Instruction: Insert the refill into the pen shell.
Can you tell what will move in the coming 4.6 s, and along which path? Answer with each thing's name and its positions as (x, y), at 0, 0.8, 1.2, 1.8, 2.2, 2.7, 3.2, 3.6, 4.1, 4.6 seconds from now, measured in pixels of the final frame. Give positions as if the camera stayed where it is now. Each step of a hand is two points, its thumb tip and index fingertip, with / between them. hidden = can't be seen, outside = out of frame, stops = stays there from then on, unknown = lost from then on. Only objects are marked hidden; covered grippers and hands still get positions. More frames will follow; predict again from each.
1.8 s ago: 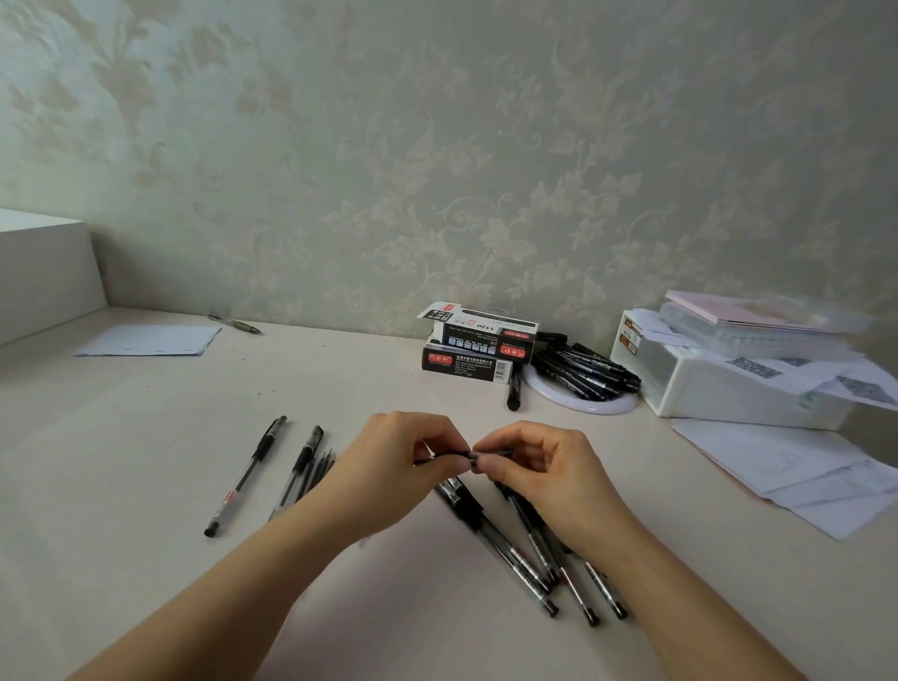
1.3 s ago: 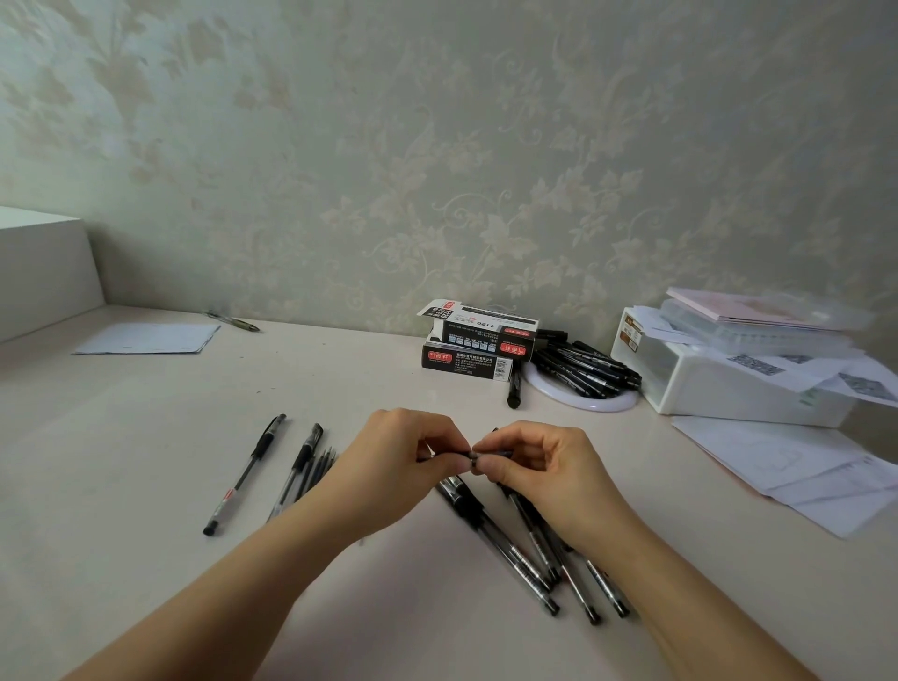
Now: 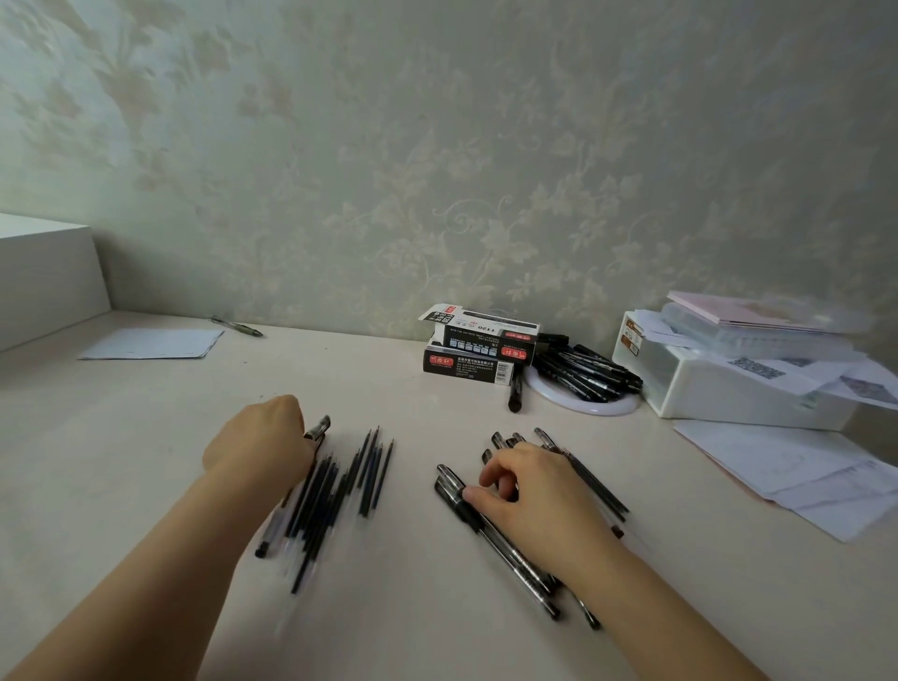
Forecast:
black gel pen: (312, 438) (283, 477) stops
black gel pen with clear barrel: (494, 529) (509, 490) (496, 476) (461, 443) (440, 452) (429, 435) (432, 457) (443, 456) (443, 453) (434, 454)
pen cap with black clip: (449, 477) (485, 420) (481, 400) (501, 429) (496, 442) (490, 457) (482, 487) stops
metal cone pen tip: hidden hidden hidden hidden hidden (456, 420) (474, 451) (471, 453) (474, 449) (479, 447)
left hand: (298, 433)/(292, 429) (445, 420)/(431, 427) (496, 450)/(497, 445) (475, 443)/(480, 459) (483, 442)/(454, 474) (450, 428)/(427, 447) (458, 456)/(455, 461) (464, 449)/(468, 467) stops
right hand: (459, 482)/(479, 483) (485, 442)/(495, 463) (481, 423)/(470, 437) (475, 432)/(475, 438) (477, 427)/(467, 454) (484, 464)/(490, 458) (470, 454)/(480, 450) (474, 453)/(474, 458) (478, 447)/(476, 453) (476, 451)/(474, 439)

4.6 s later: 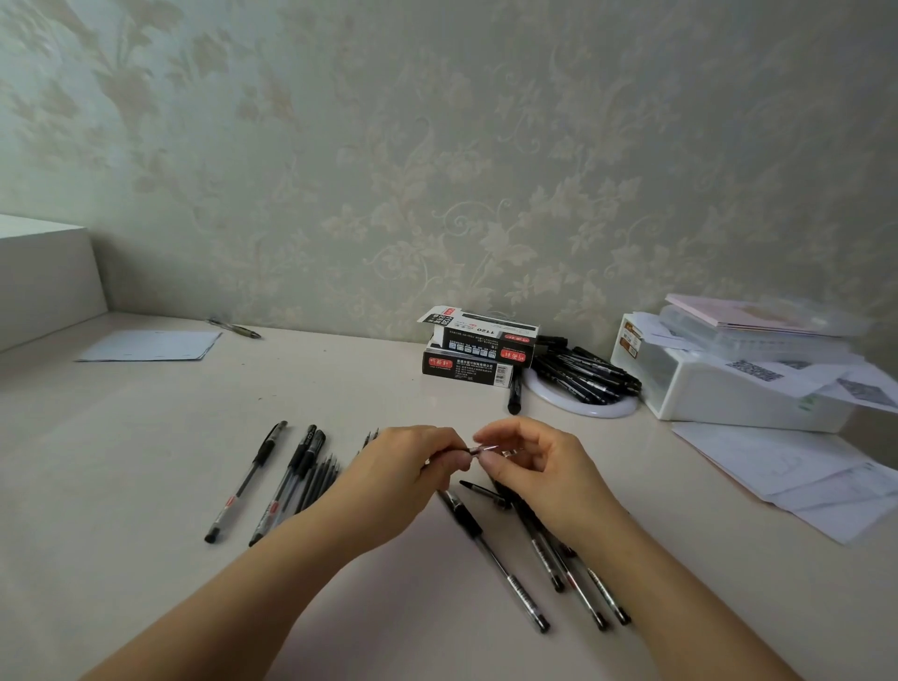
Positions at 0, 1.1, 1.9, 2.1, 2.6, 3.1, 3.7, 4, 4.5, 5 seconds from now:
black gel pen with clear barrel: (435, 456) (448, 450) (467, 444) (467, 445) (396, 423) (379, 444) (380, 451) (383, 449) (435, 439) (435, 460)
metal cone pen tip: (480, 449) (478, 504) stops
thin pen refill: hidden (472, 438) (496, 429) (494, 429) (584, 422) hidden hidden hidden hidden hidden
black ink refill: hidden hidden hidden hidden hidden hidden hidden (393, 457) (472, 449) (530, 422)
left hand: (464, 450)/(469, 467) (454, 448)/(477, 436) (477, 449)/(496, 416) (475, 449)/(494, 418) (413, 413)/(414, 415) (394, 460)/(377, 458) (381, 459)/(361, 461) (378, 456)/(360, 465) (473, 449)/(460, 465) (467, 442)/(474, 450)
right hand: (477, 454)/(474, 441) (468, 472)/(468, 463) (490, 434)/(481, 428) (506, 421)/(492, 416) (573, 413)/(572, 417) (558, 452)/(560, 442) (526, 435)/(520, 430) (518, 437)/(511, 434) (470, 445)/(467, 448) (549, 406)/(541, 409)

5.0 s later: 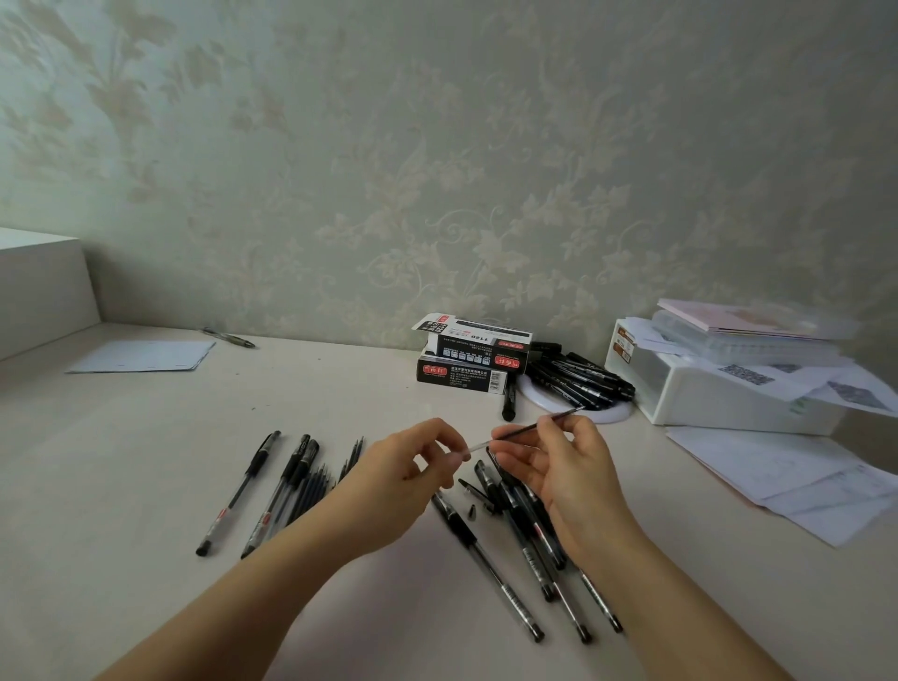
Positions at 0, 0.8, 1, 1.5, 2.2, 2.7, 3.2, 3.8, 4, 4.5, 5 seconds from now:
pen cap with black clip: (477, 496) (477, 496) (477, 496) (477, 496) (477, 496) (477, 496) (477, 496) (477, 496) (477, 496) (481, 496) (469, 471)
metal cone pen tip: (471, 513) (471, 513) (471, 513) (470, 494) (467, 468) (477, 467) hidden hidden hidden (461, 463) hidden
black ink refill: (523, 430) (488, 432) (466, 435) (465, 459) hidden hidden hidden hidden hidden hidden hidden
left hand: (460, 450)/(467, 459) (466, 449)/(474, 452) (457, 439)/(465, 438) (452, 461)/(466, 464) (466, 472)/(459, 471) (462, 475)/(472, 476) (460, 470)/(470, 472) (464, 474)/(474, 474) (464, 469)/(475, 468) (441, 466)/(452, 467) (443, 474)/(454, 473)
right hand: (541, 413)/(534, 416) (479, 437)/(476, 445) (460, 466)/(464, 464) (468, 487)/(465, 489) (465, 472)/(463, 457) (476, 440)/(488, 488) (467, 459)/(471, 467) (470, 457)/(473, 476) (472, 451)/(473, 469) (458, 496)/(466, 486) (472, 471)/(469, 471)

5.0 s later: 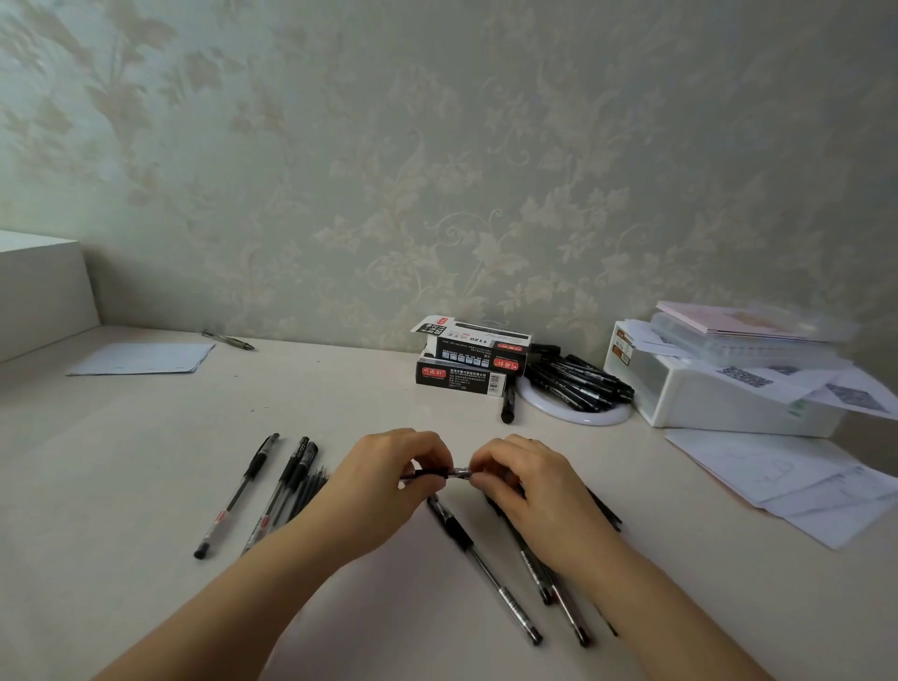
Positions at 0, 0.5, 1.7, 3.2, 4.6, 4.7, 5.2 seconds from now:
black gel pen with clear barrel: (420, 473) (416, 477) (432, 456) (315, 437) (252, 490) stops
black gel pen with clear barrel: (483, 569) (483, 569) (483, 569) (491, 544) (428, 459) stops
pen cap with black clip: (467, 473) (459, 481) (473, 451) hidden (282, 441) stops
pen cap with black clip: (436, 507) (436, 507) (436, 507) (456, 465) (465, 444) (468, 442) (476, 501)
left hand: (441, 476)/(453, 475) (449, 480)/(454, 481) (460, 450)/(466, 446) (329, 426)/(313, 424) (477, 455)/(417, 475) (479, 454)/(416, 476) (451, 452)/(436, 464)
right hand: (470, 474)/(467, 474) (463, 481)/(458, 482) (466, 456)/(462, 441) (455, 485)/(479, 500) (478, 432)/(469, 443) (482, 428)/(473, 438) (472, 504)/(465, 500)

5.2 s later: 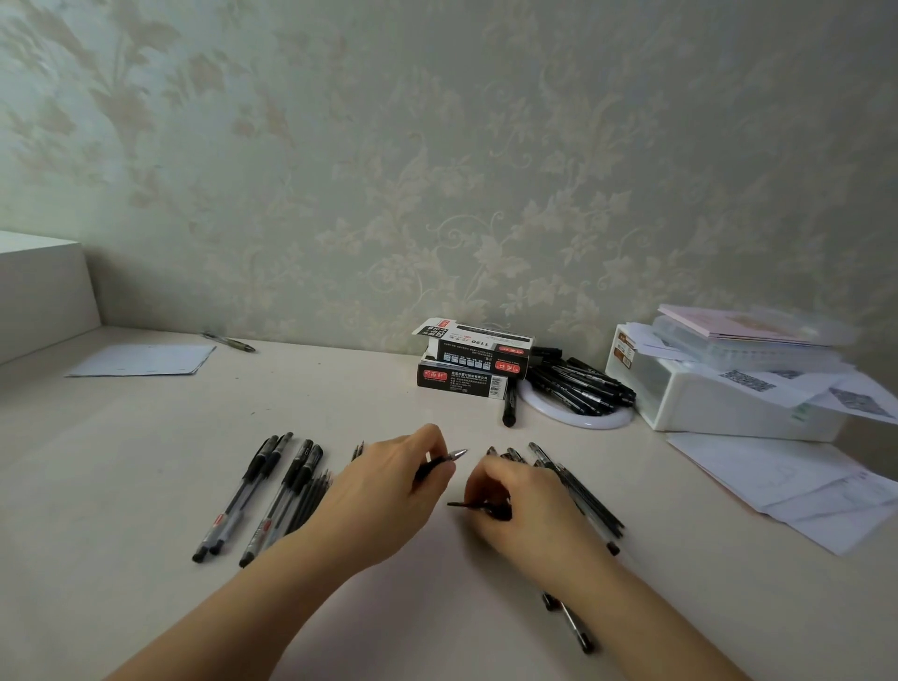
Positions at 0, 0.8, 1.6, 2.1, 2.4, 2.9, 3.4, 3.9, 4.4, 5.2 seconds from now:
black gel pen with clear barrel: (427, 468) (438, 474) (436, 473) (432, 472) (432, 472) (432, 469) (428, 464) (435, 459) (437, 461) (414, 448)
metal cone pen tip: (457, 454) hidden (469, 467) (469, 464) (471, 465) (473, 459) (468, 490) (464, 522) stops
thin pen refill: hidden hidden hidden hidden hidden hidden (466, 453) (476, 444) (483, 447) (567, 481)
left hand: (452, 456)/(438, 468) (471, 472)/(462, 475) (469, 471)/(461, 475) (460, 461)/(460, 479) (462, 463)/(460, 481) (462, 461)/(475, 463) (450, 458)/(466, 453) (462, 458)/(463, 452) (465, 463)/(468, 462) (434, 443)/(433, 444)
right hand: (474, 508)/(467, 504) (467, 456)/(469, 485) (468, 465)/(463, 466) (469, 454)/(468, 455) (470, 462)/(469, 460) (479, 459)/(476, 454) (458, 515)/(440, 516) (462, 461)/(448, 460) (471, 444)/(456, 451) (561, 422)/(559, 428)

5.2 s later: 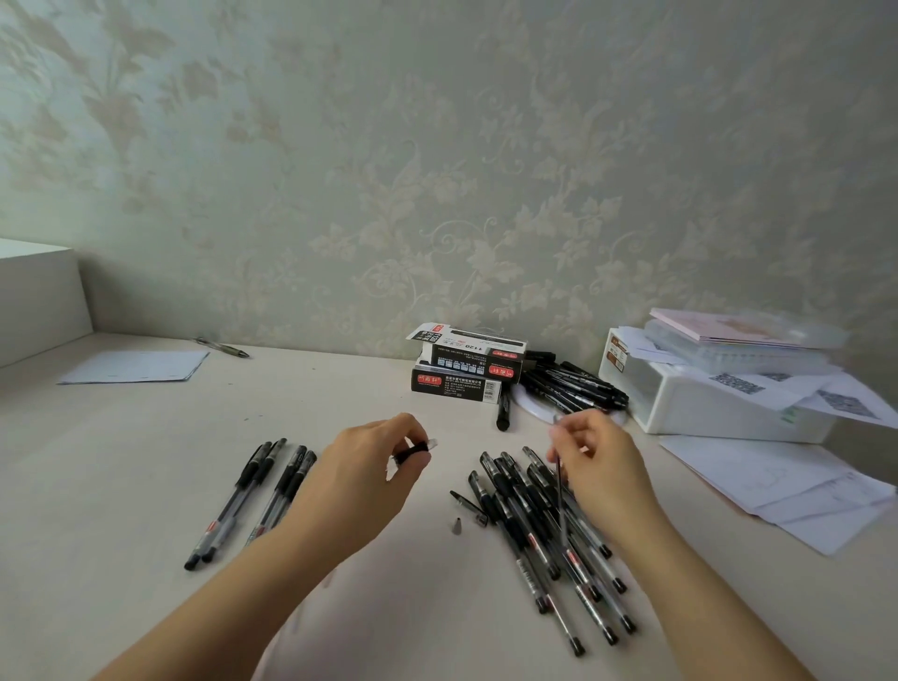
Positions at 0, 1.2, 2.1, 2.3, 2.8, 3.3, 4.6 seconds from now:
black gel pen with clear barrel: (407, 454) (358, 476) (421, 478) (420, 480) (421, 483) (420, 476) (422, 483)
metal cone pen tip: (456, 527) (456, 527) (456, 527) (456, 527) (456, 527) (456, 527) (466, 470)
black ink refill: hidden (363, 483) (500, 457) (518, 439) (516, 436) (465, 452) hidden
left hand: (427, 448)/(427, 449) (355, 478)/(338, 484) (457, 460)/(463, 469) (452, 462)/(463, 470) (455, 467)/(461, 474) (457, 461)/(464, 468) (457, 473)/(471, 475)
right hand: (554, 426)/(551, 432) (525, 451)/(523, 459) (522, 427)/(510, 439) (550, 417)/(535, 422) (551, 410)/(536, 417) (460, 462)/(458, 459) (468, 471)/(464, 463)

